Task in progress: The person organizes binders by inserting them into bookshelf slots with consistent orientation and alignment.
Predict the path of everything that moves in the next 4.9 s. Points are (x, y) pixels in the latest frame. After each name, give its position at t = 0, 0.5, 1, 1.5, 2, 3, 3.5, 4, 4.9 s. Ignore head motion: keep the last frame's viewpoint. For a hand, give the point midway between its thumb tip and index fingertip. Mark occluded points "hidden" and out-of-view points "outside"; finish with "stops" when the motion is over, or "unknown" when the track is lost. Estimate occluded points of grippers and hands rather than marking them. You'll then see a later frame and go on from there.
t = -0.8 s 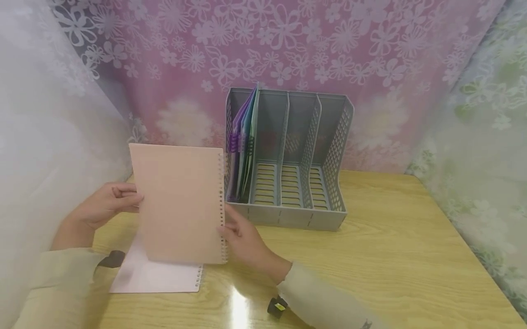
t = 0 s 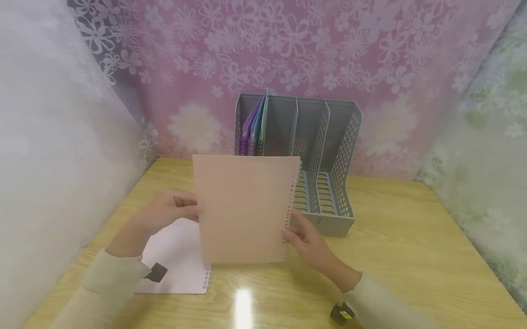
peach spiral notebook: (245, 210) (268, 212) (280, 212) (288, 215) (312, 196) (343, 151) (335, 137) (314, 132) (291, 135)
left hand: (211, 211) (232, 214) (245, 208) (247, 208) (234, 185) (238, 191) stops
right hand: (288, 218) (309, 220) (318, 226) (323, 229) (341, 225) (352, 192) (339, 179) (318, 169) (293, 166)

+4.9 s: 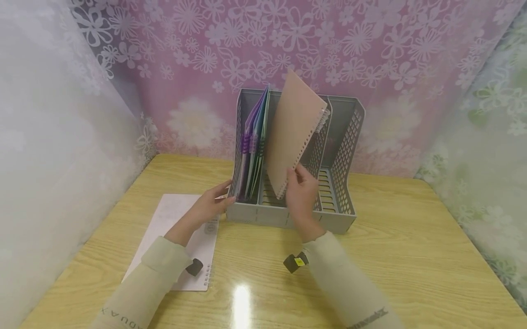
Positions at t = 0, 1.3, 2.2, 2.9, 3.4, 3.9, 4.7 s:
peach spiral notebook: (293, 132) (284, 139) (283, 150) stops
right hand: (295, 163) (287, 164) (280, 167) (284, 166) (286, 163) (284, 162) (293, 167)

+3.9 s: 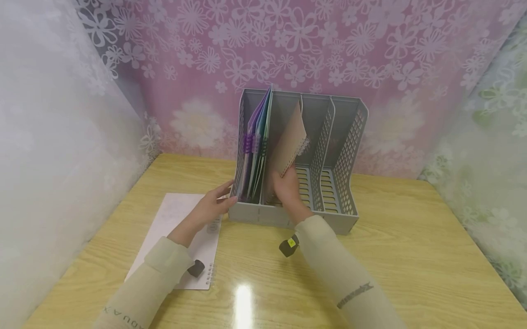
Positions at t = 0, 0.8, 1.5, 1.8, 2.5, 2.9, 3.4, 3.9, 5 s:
pale pink spiral notebook with label: (195, 244) (195, 244) (195, 244) (195, 244) (195, 244) (195, 244) (195, 244) (191, 237) (186, 234)
left hand: (242, 188) (238, 187) (224, 200) (217, 201) (195, 201) (181, 203) (174, 204) (170, 204) (159, 210)
right hand: (286, 163) (296, 167) (288, 190) (267, 203) (239, 224) (235, 227) (233, 228) (233, 228) (228, 226)

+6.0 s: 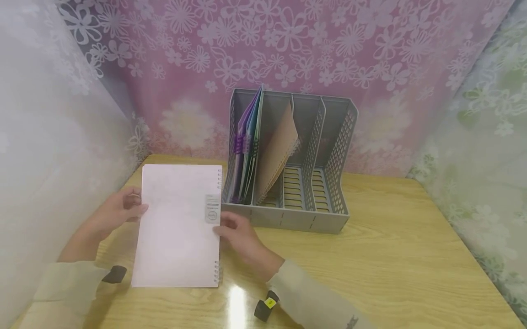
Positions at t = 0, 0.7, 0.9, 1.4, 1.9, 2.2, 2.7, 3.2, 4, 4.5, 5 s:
pale pink spiral notebook with label: (179, 225) (187, 217) (193, 216) (209, 211) (229, 208) (240, 205) (255, 205) (266, 208) (282, 208) (292, 199) (310, 183)
left hand: (153, 202) (158, 195) (162, 194) (176, 191) (194, 199) (205, 209) (217, 214) (229, 218) (243, 217) (235, 199) (231, 187)
right hand: (219, 222) (227, 220) (233, 221) (250, 216) (270, 213) (280, 210) (294, 212) (304, 214) (318, 213) (328, 211) (343, 209)

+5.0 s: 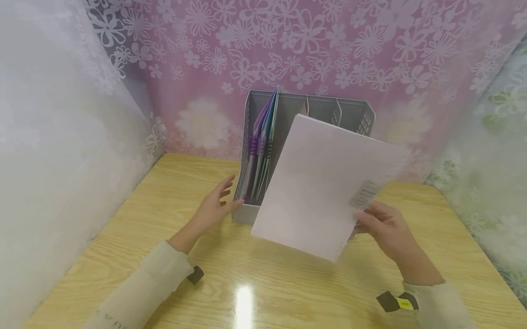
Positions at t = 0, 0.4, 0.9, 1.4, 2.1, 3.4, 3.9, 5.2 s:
pale pink spiral notebook with label: (324, 186) (340, 174) (348, 167) (342, 161) (327, 146) (310, 135) (299, 133) (292, 138)
right hand: (358, 214) (369, 200) (375, 196) (365, 195) (342, 181) (322, 164) (311, 156) (303, 160)

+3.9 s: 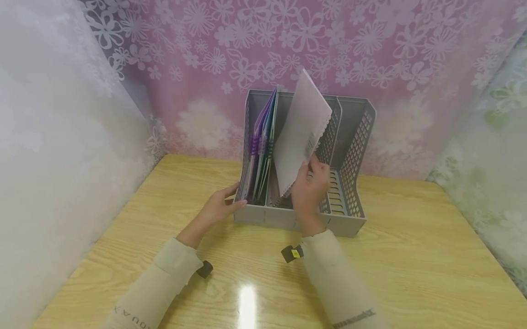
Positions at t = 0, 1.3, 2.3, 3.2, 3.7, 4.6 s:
pale pink spiral notebook with label: (300, 133) (293, 137) (289, 146) (290, 152) stops
right hand: (312, 155) (304, 159) (291, 168) (287, 185) stops

